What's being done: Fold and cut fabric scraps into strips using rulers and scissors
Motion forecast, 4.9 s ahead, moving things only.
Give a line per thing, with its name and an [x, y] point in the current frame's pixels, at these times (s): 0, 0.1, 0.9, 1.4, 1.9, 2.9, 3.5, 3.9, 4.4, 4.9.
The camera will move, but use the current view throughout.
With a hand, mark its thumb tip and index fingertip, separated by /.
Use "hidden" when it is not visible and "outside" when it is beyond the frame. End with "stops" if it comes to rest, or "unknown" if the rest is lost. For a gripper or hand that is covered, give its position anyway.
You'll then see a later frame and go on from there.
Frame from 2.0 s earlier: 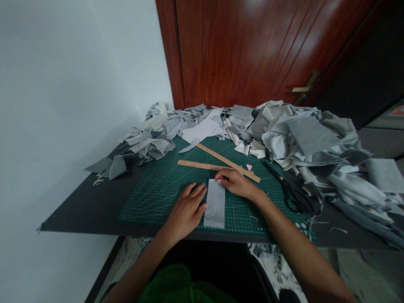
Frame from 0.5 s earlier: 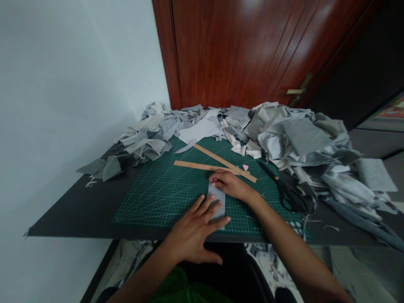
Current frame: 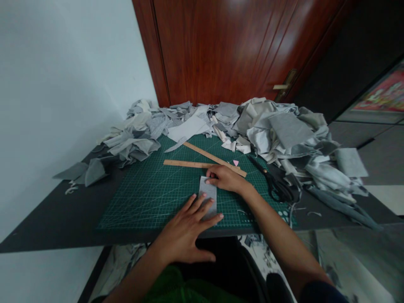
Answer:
black tailor scissors: [271, 179] [271, 179] [271, 179] [271, 179] [271, 179] [270, 175] [274, 182] [283, 207] [247, 261] [234, 262]
left hand: [214, 265]/[222, 216] [214, 265]/[221, 214] [214, 259]/[215, 204] [215, 261]/[218, 209] [197, 204]/[184, 180] [215, 228]/[213, 197] [214, 223]/[217, 206] [215, 227]/[217, 210] [216, 230]/[219, 218] [214, 227]/[220, 216]
right hand: [207, 182]/[207, 180] [207, 182]/[209, 181] [206, 177]/[209, 178] [205, 178]/[204, 177] [200, 179]/[200, 175] [266, 183]/[264, 177] [280, 197]/[280, 187] [293, 210]/[287, 207] outside/[244, 262] [245, 300]/[235, 268]

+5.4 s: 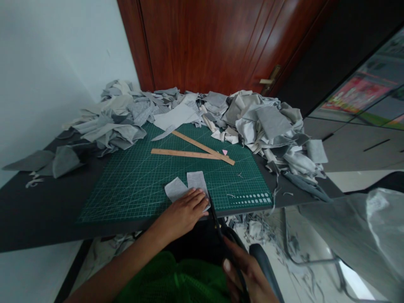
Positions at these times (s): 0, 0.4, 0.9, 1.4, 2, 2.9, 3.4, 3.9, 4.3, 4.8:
right hand: [226, 259]/[220, 239] [224, 260]/[217, 239] [223, 262]/[216, 239] [223, 268]/[216, 240] [224, 251]/[218, 237] [218, 249]/[216, 233] [217, 250]/[216, 233] [219, 252]/[214, 232] [217, 251]/[215, 233] [222, 245]/[217, 232]

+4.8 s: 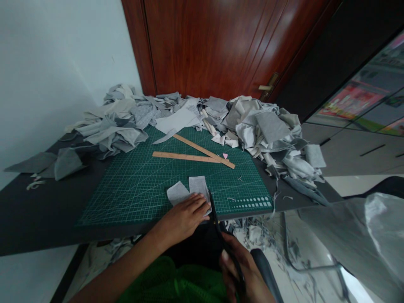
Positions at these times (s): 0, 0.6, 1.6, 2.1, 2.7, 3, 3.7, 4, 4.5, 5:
folded grey fabric strip: [198, 192] [199, 192] [199, 192] [198, 192] [198, 192] [198, 192] [197, 187] [196, 173] [193, 185] [195, 185]
black tailor scissors: [219, 231] [218, 229] [217, 230] [217, 229] [223, 227] [275, 222] [280, 207] [259, 197] [244, 160] [246, 165]
left hand: [206, 217]/[211, 207] [206, 218]/[210, 207] [205, 217]/[211, 206] [206, 217]/[211, 207] [206, 218]/[211, 207] [208, 220]/[209, 209] [204, 212]/[209, 206] [205, 193]/[202, 194] [204, 180]/[204, 184] [204, 185]/[203, 186]
right hand: [223, 249]/[219, 236] [220, 245]/[217, 229] [219, 247]/[217, 230] [217, 247]/[213, 229] [232, 239]/[223, 231] [270, 228]/[268, 224] [278, 217]/[279, 218] [256, 209]/[259, 204] [247, 171]/[243, 164] [235, 209]/[234, 189]

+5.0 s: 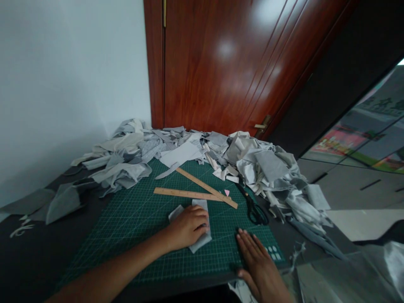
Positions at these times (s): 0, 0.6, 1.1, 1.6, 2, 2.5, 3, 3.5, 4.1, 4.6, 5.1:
folded grey fabric strip: [199, 230] [196, 227] [193, 230] [188, 233] [188, 234] [192, 229] [197, 229] [197, 227] [206, 206] [203, 231] [196, 228]
left hand: [209, 229]/[208, 231] [195, 199]/[198, 201] [179, 213]/[172, 206] [179, 211]/[174, 208] [178, 211]/[175, 206] [180, 205]/[174, 207] [198, 207]/[203, 201] [189, 202]/[191, 188] [176, 188]/[180, 190] [185, 197]/[186, 201] [189, 201]/[190, 203]
right hand: [244, 262]/[242, 235] [226, 188]/[220, 187] [196, 207]/[197, 208] [190, 236]/[185, 237] [189, 230]/[185, 237] [235, 226]/[236, 233] [278, 272]/[282, 275] [206, 204]/[201, 203] [221, 189]/[216, 189] [227, 211]/[214, 207] [195, 207]/[192, 207]

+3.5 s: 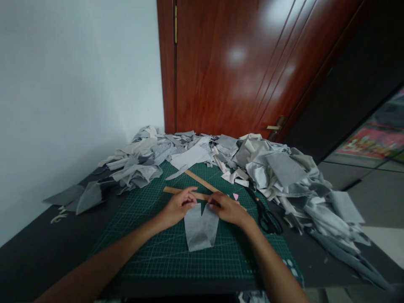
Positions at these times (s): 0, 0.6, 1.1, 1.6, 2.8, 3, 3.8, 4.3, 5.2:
folded grey fabric strip: [201, 229] [210, 207] [206, 232] [200, 229] [194, 229] [190, 231] [197, 228] [196, 232] [196, 235]
left hand: [194, 203]/[197, 189] [182, 188]/[186, 190] [190, 197]/[192, 201] [194, 202]/[196, 204] [194, 204]/[193, 207] unknown
right hand: [212, 207]/[206, 205] [225, 191]/[221, 192] [229, 213]/[217, 209] [199, 207]/[197, 208] [192, 212]/[196, 213] [187, 227]/[192, 224] [196, 219]/[198, 219] [196, 221]/[195, 215] [197, 227]/[190, 225]

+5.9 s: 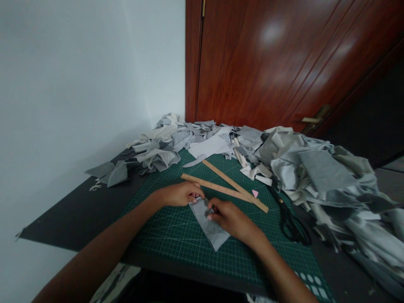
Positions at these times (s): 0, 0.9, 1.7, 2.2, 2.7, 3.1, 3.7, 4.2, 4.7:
left hand: [195, 201]/[204, 203] [201, 201]/[205, 203] [199, 202]/[205, 204] [198, 203]/[201, 203] [204, 197]/[206, 194] [202, 203]/[205, 194] [207, 201]/[209, 191] [225, 251]/[224, 205] [228, 260]/[221, 204]
right hand: [210, 217]/[207, 212] [210, 218]/[200, 212] [222, 235]/[219, 236] [215, 230]/[213, 226] [208, 218]/[209, 212] [212, 207]/[212, 209] [215, 206]/[212, 202] [220, 196]/[213, 198] [218, 195]/[210, 196]

